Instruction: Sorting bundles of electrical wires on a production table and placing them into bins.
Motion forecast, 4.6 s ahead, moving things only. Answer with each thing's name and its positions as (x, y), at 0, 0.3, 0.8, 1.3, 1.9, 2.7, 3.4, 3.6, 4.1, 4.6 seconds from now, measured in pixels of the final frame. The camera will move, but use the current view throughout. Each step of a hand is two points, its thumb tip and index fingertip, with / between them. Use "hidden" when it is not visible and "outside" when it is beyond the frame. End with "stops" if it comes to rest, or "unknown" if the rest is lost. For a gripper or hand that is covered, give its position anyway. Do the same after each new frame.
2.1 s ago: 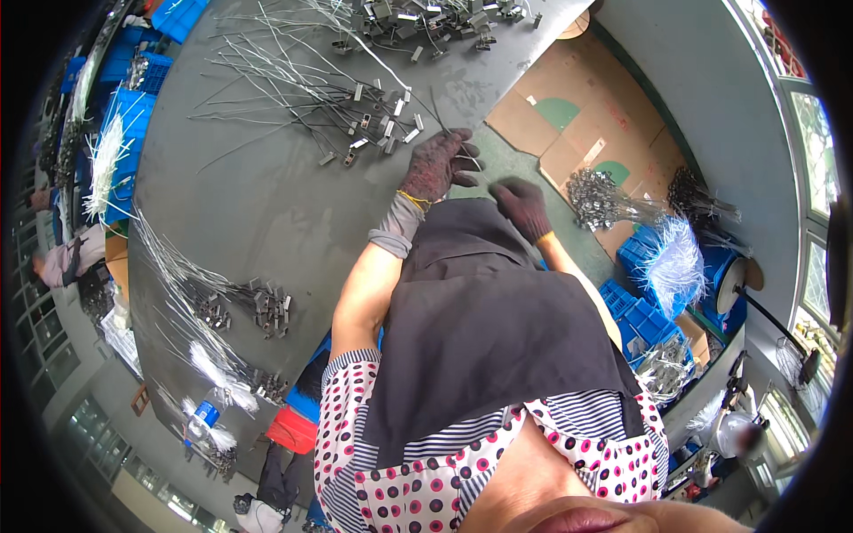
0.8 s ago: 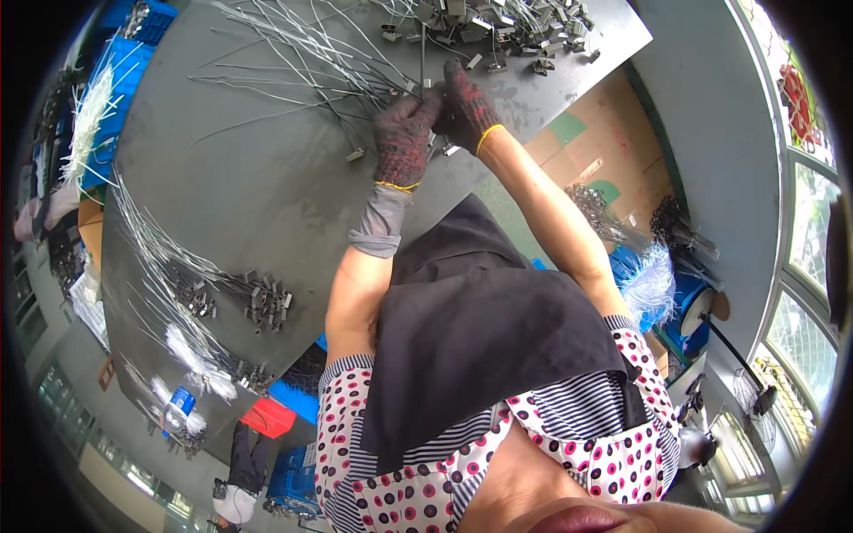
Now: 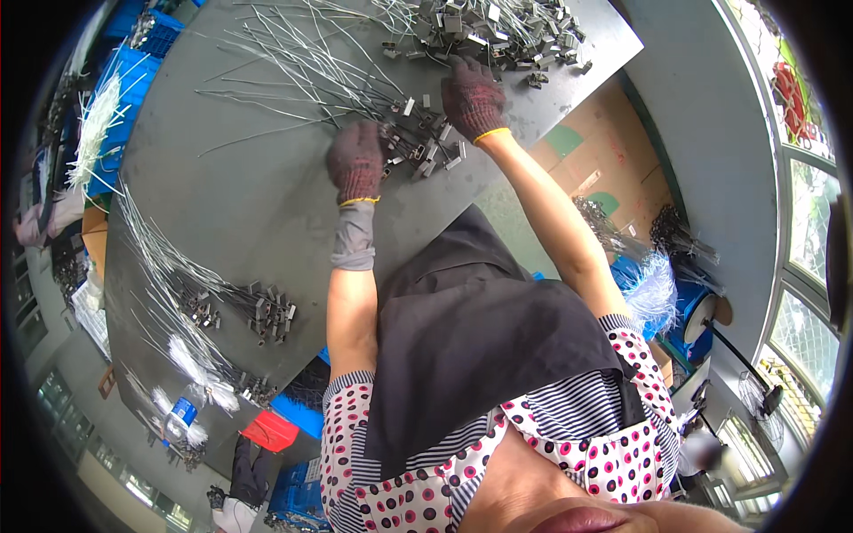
bundle of sleeved wires with metal clips: (357, 101) (357, 101) (357, 101) (357, 101) (357, 101) (357, 101) (335, 115) (295, 144) (221, 183) (211, 246)
white wire with metal clip: hidden (437, 53) (463, 124) (505, 217) (453, 190) (325, 161) hidden hidden hidden hidden
left hand: (371, 127)/(369, 136) (389, 134)/(392, 134) (480, 144)/(487, 141) (455, 122)/(460, 120) (476, 205)/(479, 199) (390, 171)/(397, 162) (358, 152)/(342, 143) (316, 173)/(310, 168) (262, 262)/(252, 257) (257, 292)/(247, 287)
right hand: (444, 85)/(454, 65) (464, 95)/(467, 76) (519, 200)/(516, 200) (555, 314)/(558, 322) (527, 244)/(524, 239) (390, 157)/(387, 170) (351, 137)/(361, 107) (300, 159)/(317, 133) (232, 213)/(234, 180) (198, 241)/(195, 218)

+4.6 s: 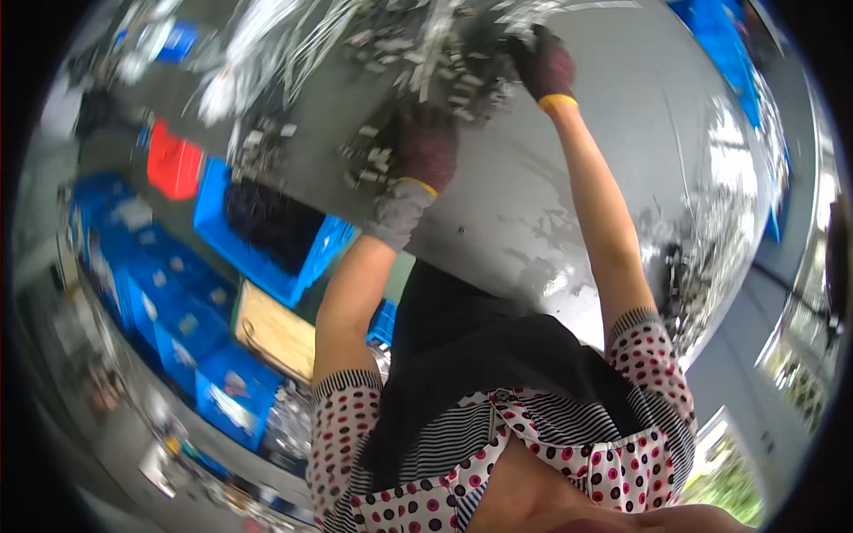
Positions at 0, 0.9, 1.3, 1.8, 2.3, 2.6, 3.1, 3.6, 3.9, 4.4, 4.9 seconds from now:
bundle of sleeved wires with metal clips: (490, 47) (343, 48) stops
bunch of black sleeves: hidden hidden hidden hidden (311, 210) (291, 207) (306, 223) (306, 213) (306, 210) (313, 228) (320, 214)
left hand: (460, 129)/(461, 112) (300, 272)/(284, 283) (304, 263)/(284, 275) (310, 260)/(291, 274) (302, 269)/(283, 281) (289, 241)/(283, 240) (309, 214)/(307, 210) (321, 210)/(323, 209) (316, 213)/(315, 211) (311, 219)/(306, 216) (328, 217)/(329, 218)
right hand: (520, 43)/(541, 37) (305, 224)/(287, 218) (334, 209)/(325, 207) (342, 203)/(340, 199) (317, 214)/(316, 201) (294, 211)/(297, 203) (305, 232)/(301, 224) (285, 214)/(283, 215) (284, 186)/(281, 186) (297, 210)/(289, 202) (291, 198)/(281, 200)

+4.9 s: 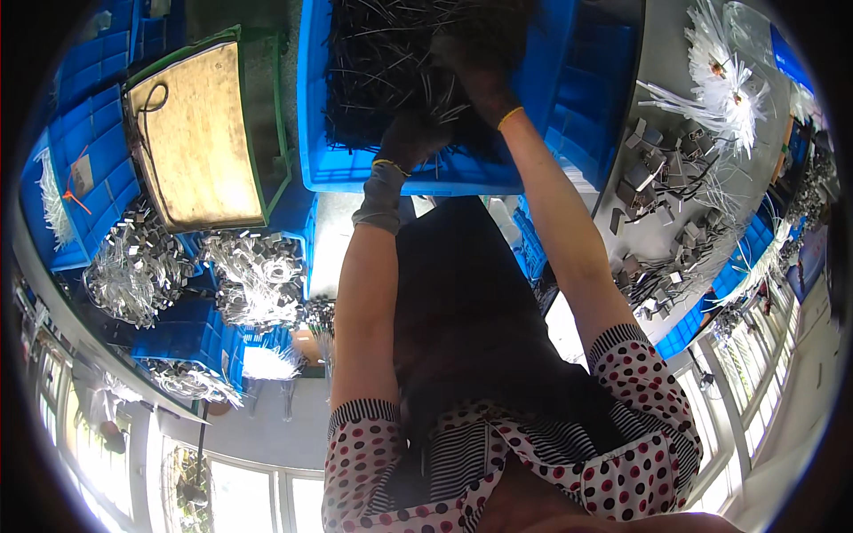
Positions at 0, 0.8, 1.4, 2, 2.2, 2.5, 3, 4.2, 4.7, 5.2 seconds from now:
bunch of black sleeves: (435, 117) (370, 98) (382, 89) (434, 142) (507, 196) (548, 324) (530, 397) (528, 367) (511, 381) (511, 398)
white wire with metal clip: hidden hidden hidden hidden hidden hidden hidden hidden (518, 407) (475, 394)
left hand: (443, 136)/(438, 135) (405, 95)/(396, 74) (414, 108)/(421, 94) (457, 159)/(462, 161) (520, 229)/(524, 235) (540, 335)/(541, 335) (496, 396)/(501, 391) (506, 378)/(504, 379) (493, 389)/(488, 387) (496, 408)/(492, 404)
right hand: (449, 69)/(436, 51) (423, 137)/(411, 115) (431, 148)/(418, 129) (445, 122)/(446, 75) (532, 129)/(498, 88) (591, 288)/(561, 270) (561, 407)/(552, 395) (517, 379)/(515, 380) (500, 408)/(502, 405) (400, 395)/(394, 388)

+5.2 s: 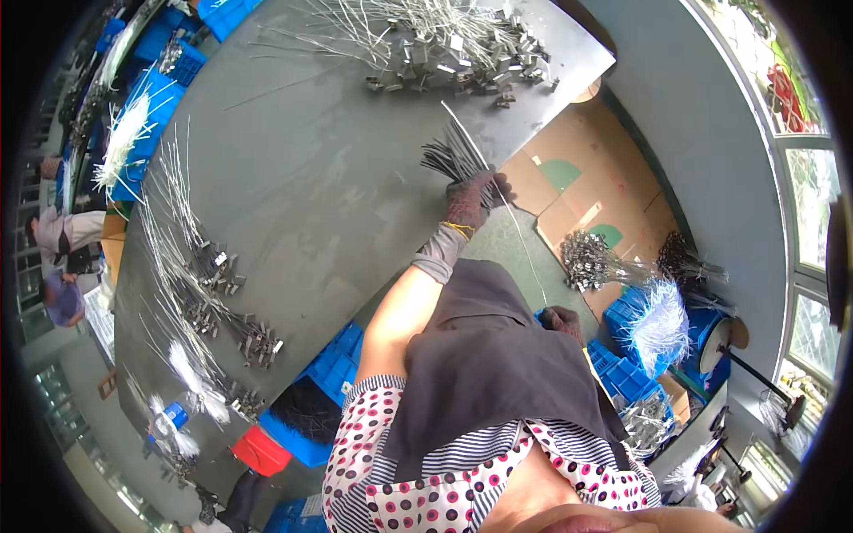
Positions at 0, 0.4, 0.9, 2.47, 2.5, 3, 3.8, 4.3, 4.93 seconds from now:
bunch of black sleeves: (457, 163) (376, 148) (401, 159) (284, 127) (278, 124) (252, 154) (319, 157) (335, 154) (323, 177)
white wire with metal clip: (504, 197) (500, 216) (452, 182) (362, 156) (357, 155) (312, 120) (318, 134) (318, 124) (303, 119)
left hand: (490, 172)/(495, 170) (414, 138)/(414, 131) (438, 163)/(444, 165) (322, 125)/(324, 129) (317, 125)/(319, 129) (279, 152)/(281, 157) (343, 164)/(346, 175) (355, 177)/(346, 179) (358, 174)/(363, 167)
right hand: (546, 310)/(540, 317) (558, 319)/(558, 330) (526, 264)/(528, 260) (439, 213)/(442, 218) (439, 214)/(441, 219) (423, 92)/(430, 70) (363, 188)/(370, 173) (359, 181)/(366, 164) (475, 96)/(487, 81)

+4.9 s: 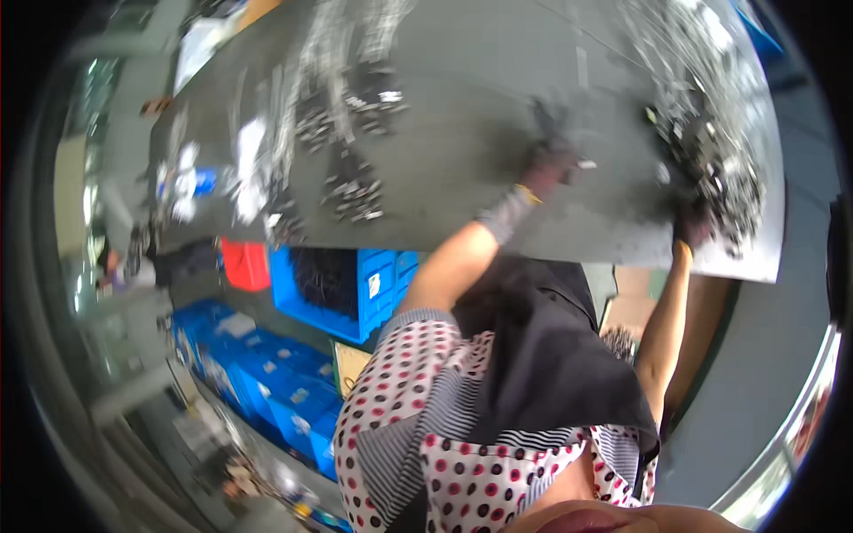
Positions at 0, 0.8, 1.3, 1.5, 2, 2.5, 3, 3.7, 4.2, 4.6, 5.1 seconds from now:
bunch of black sleeves: (550, 129) (512, 126) (453, 149) (432, 171) (422, 157) (469, 144) (595, 156) (637, 163) (602, 128) (555, 100) (559, 116)
white wire with metal clip: (581, 73) (578, 75) (481, 139) (467, 162) (492, 204) (595, 92) stops
white wire with metal clip: hidden hidden hidden hidden hidden (709, 191) (706, 174) (633, 268) (626, 263) (610, 205) (599, 195)
left hand: (579, 159)/(586, 158) (537, 145)/(535, 150) (499, 149)/(510, 143) (473, 161)/(485, 156) (467, 158)/(473, 159) (506, 153)/(508, 154) (617, 188)/(613, 193) (661, 207)/(662, 207) (634, 149)/(635, 148) (595, 119)/(598, 119) (597, 140)/(595, 141)
right hand: (694, 203)/(708, 202) (590, 116)/(588, 123) (582, 227)/(579, 227) (587, 247)/(582, 249) (600, 281)/(599, 276) (627, 189)/(640, 177) (678, 206)/(682, 205) (579, 370)/(572, 372) (599, 362)/(589, 372) (606, 345)/(598, 357) (612, 325)/(604, 338)

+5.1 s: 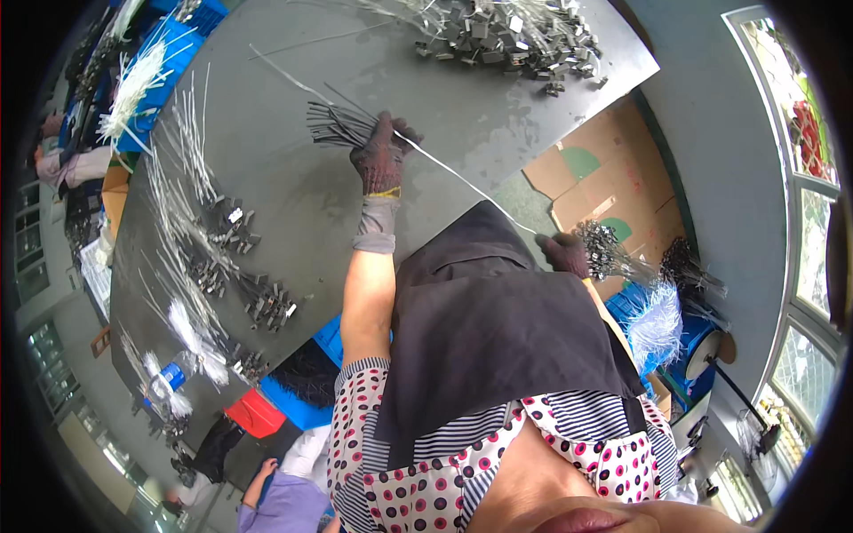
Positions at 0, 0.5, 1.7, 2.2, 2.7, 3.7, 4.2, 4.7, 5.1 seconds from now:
bunch of black sleeves: (344, 129) (381, 108) (374, 111) (472, 99) (409, 83) (387, 89) (372, 88) (429, 102) (470, 97)
white wire with metal clip: (426, 155) (365, 92) (332, 83) stops
white wire with metal clip: hidden hidden hidden (519, 145) (526, 184) (381, 49) (362, 32) stops
white wire with metal clip: hidden hidden hidden hidden hidden hidden hidden (509, 74) (518, 159)
left hand: (386, 118)/(389, 119) (431, 108)/(434, 108) (410, 121)/(411, 136) (508, 119)/(514, 117) (448, 83)/(454, 81) (425, 89)/(430, 92) (394, 97)/(395, 108) (462, 113)/(462, 126) (501, 113)/(509, 115)
right hand: (540, 237)/(546, 251) (458, 92)/(467, 100) (485, 66)/(500, 46) (557, 252)/(555, 264) (573, 293)/(569, 303) (462, 110)/(463, 113) (457, 31)/(470, 16) (551, 120)/(553, 108) (558, 271)/(554, 264)

